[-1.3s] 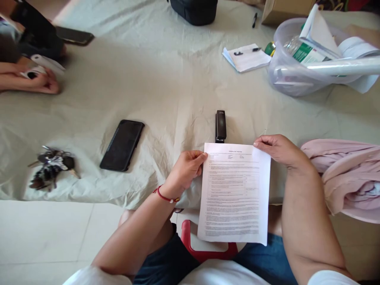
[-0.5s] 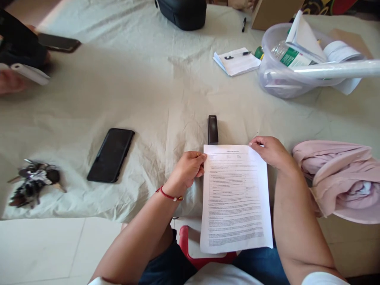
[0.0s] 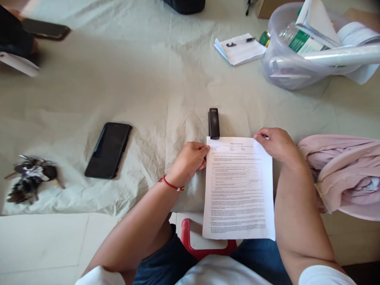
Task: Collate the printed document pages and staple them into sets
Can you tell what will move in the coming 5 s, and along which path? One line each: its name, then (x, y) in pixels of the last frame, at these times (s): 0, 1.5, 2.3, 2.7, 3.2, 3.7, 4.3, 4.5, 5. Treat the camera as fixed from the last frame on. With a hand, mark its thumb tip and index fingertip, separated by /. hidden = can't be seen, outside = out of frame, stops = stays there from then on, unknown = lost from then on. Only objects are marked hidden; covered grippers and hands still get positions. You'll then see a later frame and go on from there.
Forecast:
stack of printed pages: (239, 188) (230, 191) (235, 191) (237, 192) (234, 181) (226, 150) (224, 133) (220, 129) (224, 132)
left hand: (208, 147)/(204, 157) (206, 149)/(202, 160) (207, 151)/(202, 160) (208, 156)/(202, 167) (205, 147)/(203, 157) (190, 129)/(187, 142) (207, 142)/(213, 140) (204, 140)/(209, 137) (207, 143)/(210, 139)
right hand: (255, 137)/(253, 142) (225, 149)/(208, 137) (224, 149)/(208, 138) (236, 140)/(228, 129) (261, 144)/(258, 138) (248, 135)/(245, 131) (249, 131)/(248, 129) (241, 141)/(238, 137) (242, 137)/(244, 129)

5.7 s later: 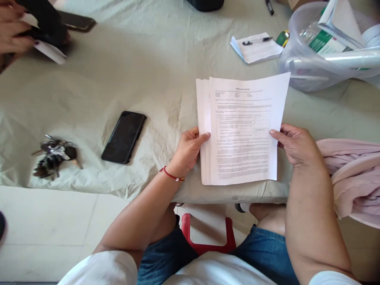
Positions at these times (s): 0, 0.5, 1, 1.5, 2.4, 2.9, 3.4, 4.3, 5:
stack of printed pages: (242, 131) (246, 131) (240, 133) (249, 131) (234, 129) (225, 121) (240, 135) (286, 78) (260, 114)
left hand: (215, 131)/(211, 133) (214, 130)/(210, 131) (214, 130)/(208, 131) (210, 125)/(207, 130) (187, 120)/(188, 115) (192, 122)/(193, 129) (219, 131)/(215, 130) (227, 132)/(217, 120) (223, 148)/(217, 136)
right hand: (266, 130)/(267, 130) (279, 125)/(286, 126) (265, 131)/(271, 128) (277, 129)/(282, 121) (292, 131)/(300, 121) (257, 136)/(256, 131) (257, 135)/(261, 132) (297, 113)/(291, 106) unknown

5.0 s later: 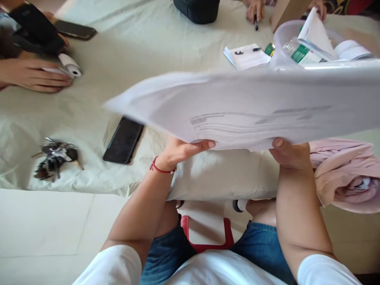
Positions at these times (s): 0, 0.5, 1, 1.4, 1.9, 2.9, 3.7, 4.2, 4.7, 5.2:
stack of printed pages: (249, 115) (256, 99) (240, 122) (241, 135) (240, 153) (243, 178) (240, 184) stops
left hand: (218, 145)/(213, 135) (219, 139)/(221, 130) (207, 120)/(206, 130) (213, 122)/(211, 134) (215, 123)/(209, 138) (233, 142)/(225, 153) (229, 142)/(225, 151) (229, 141)/(223, 152) stops

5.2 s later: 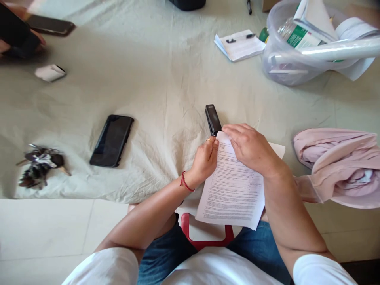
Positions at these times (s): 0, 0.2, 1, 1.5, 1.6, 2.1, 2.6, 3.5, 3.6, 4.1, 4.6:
stack of printed pages: (235, 181) (235, 180) (234, 179) (234, 184) (234, 186) (236, 191) (233, 193) (233, 189) (234, 188) (235, 188) (239, 184)
left hand: (221, 137)/(215, 150) (221, 137)/(215, 150) (220, 137)/(212, 150) (222, 142)/(217, 151) (222, 143)/(214, 153) (218, 149)/(213, 154) (212, 144)/(213, 151) (211, 144)/(214, 151) (209, 144)/(212, 151) (202, 146)/(203, 154) (205, 142)/(208, 149)
right hand: (232, 135)/(219, 128) (234, 135)/(219, 127) (236, 132)/(227, 132) (228, 138)/(229, 146) (227, 139)/(229, 148) (225, 142)/(228, 150) (225, 140)/(227, 147) (232, 140)/(224, 145) (234, 139)/(228, 145) (238, 138)/(233, 142) (251, 136)/(243, 133)

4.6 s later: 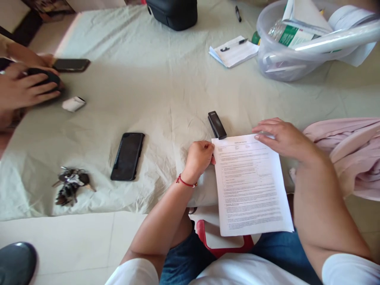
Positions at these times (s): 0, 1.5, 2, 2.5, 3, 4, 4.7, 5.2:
stack of printed pages: (251, 185) (250, 184) (251, 191) (258, 168) (257, 170) (255, 170) (254, 173) (255, 176)
right hand: (256, 136)/(248, 134) (285, 166)/(281, 161) (271, 168)/(267, 168) (272, 143)/(270, 143) (243, 202)/(230, 189) (242, 204)/(227, 191) (248, 169)/(238, 156) (224, 140)/(216, 129)

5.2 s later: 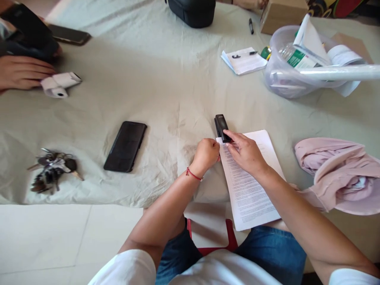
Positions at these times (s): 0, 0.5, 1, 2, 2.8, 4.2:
stack of printed pages: (252, 180) (251, 183) (254, 184) (252, 186) (235, 195) (233, 155)
left hand: (216, 147)/(219, 153) (216, 148)/(218, 156) (216, 150)/(218, 158) (215, 151)/(218, 159) (216, 155)/(211, 160) (223, 139)/(224, 139)
right hand: (228, 143)/(221, 131) (230, 142)/(222, 132) (214, 114)/(211, 103) (216, 123)/(208, 118) (221, 104)/(221, 100) (265, 133)/(249, 131)

